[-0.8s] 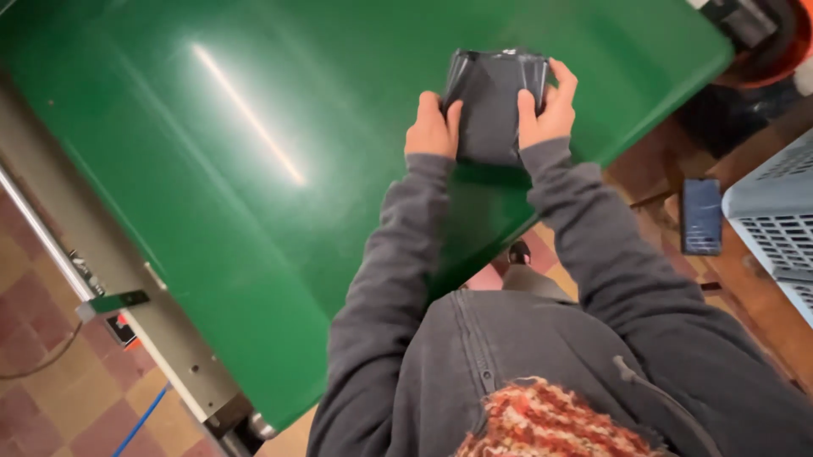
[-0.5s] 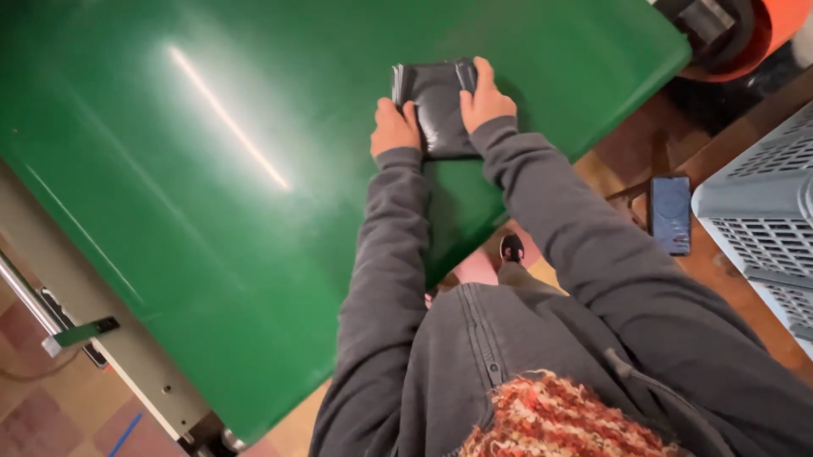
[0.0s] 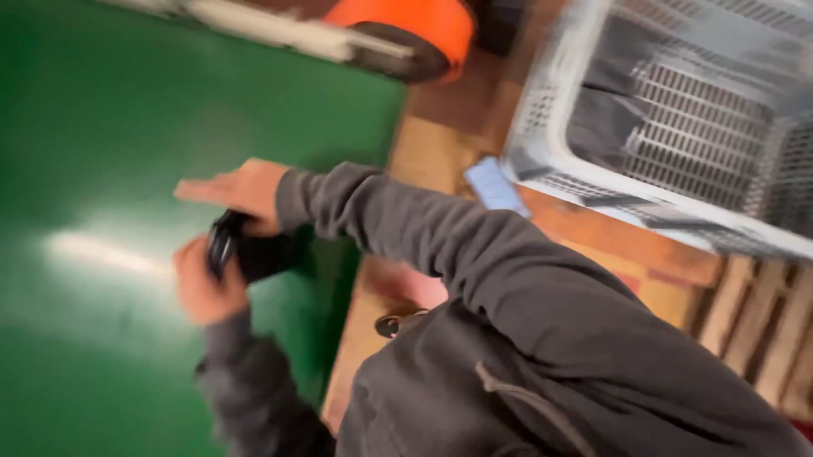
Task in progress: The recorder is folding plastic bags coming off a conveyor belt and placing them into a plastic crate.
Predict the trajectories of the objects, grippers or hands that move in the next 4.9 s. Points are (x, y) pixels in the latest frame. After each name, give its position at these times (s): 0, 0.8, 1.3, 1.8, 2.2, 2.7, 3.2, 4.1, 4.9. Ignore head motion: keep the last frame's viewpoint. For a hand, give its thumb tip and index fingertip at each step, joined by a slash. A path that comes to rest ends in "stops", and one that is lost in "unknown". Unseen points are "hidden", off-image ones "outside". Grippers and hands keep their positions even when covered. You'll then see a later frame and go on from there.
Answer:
shiny black plastic bag: hidden hidden (81, 362) (81, 362) (81, 362) (81, 362) (81, 362) (81, 362) (120, 356)
left hand: (233, 247)/(214, 233) (195, 345)/(179, 348) outside outside outside outside outside outside (152, 455)/outside
right hand: (250, 228)/(186, 180) outside unknown

